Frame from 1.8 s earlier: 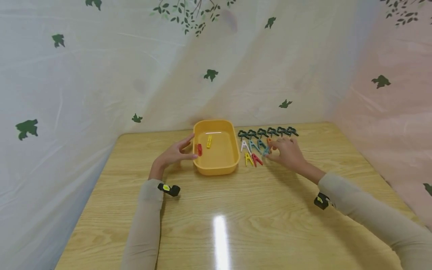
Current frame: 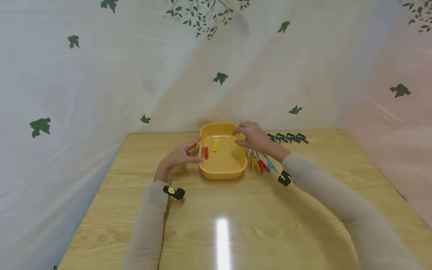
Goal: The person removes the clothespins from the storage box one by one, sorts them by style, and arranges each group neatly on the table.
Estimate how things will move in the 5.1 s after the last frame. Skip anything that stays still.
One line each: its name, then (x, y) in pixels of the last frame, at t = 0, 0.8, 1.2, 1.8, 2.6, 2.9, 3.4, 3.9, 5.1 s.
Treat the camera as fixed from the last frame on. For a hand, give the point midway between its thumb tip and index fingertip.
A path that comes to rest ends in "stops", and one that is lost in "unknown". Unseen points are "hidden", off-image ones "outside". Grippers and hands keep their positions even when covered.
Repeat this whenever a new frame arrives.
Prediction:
yellow clothespin: (215, 145) (215, 145) (216, 144) (219, 146) (223, 148) (225, 145) (248, 139) (274, 150) (280, 163)
right hand: (234, 139) (219, 142) (218, 141) (218, 141) (228, 146) (229, 146) (251, 141) (278, 153) (282, 166)

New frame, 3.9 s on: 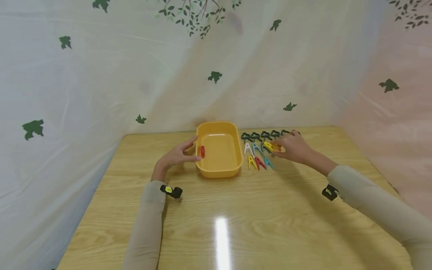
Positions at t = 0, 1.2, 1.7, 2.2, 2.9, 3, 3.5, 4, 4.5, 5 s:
yellow clothespin: (269, 146) (275, 160) stops
red clothespin: (203, 151) (203, 151) (203, 151) (203, 151) (202, 152) (202, 151) (206, 150) (218, 150) (250, 140) (283, 149)
right hand: (273, 150) (277, 162) (243, 147) (211, 147) (204, 152) (204, 152) (211, 146) (223, 147) (257, 141) (292, 150)

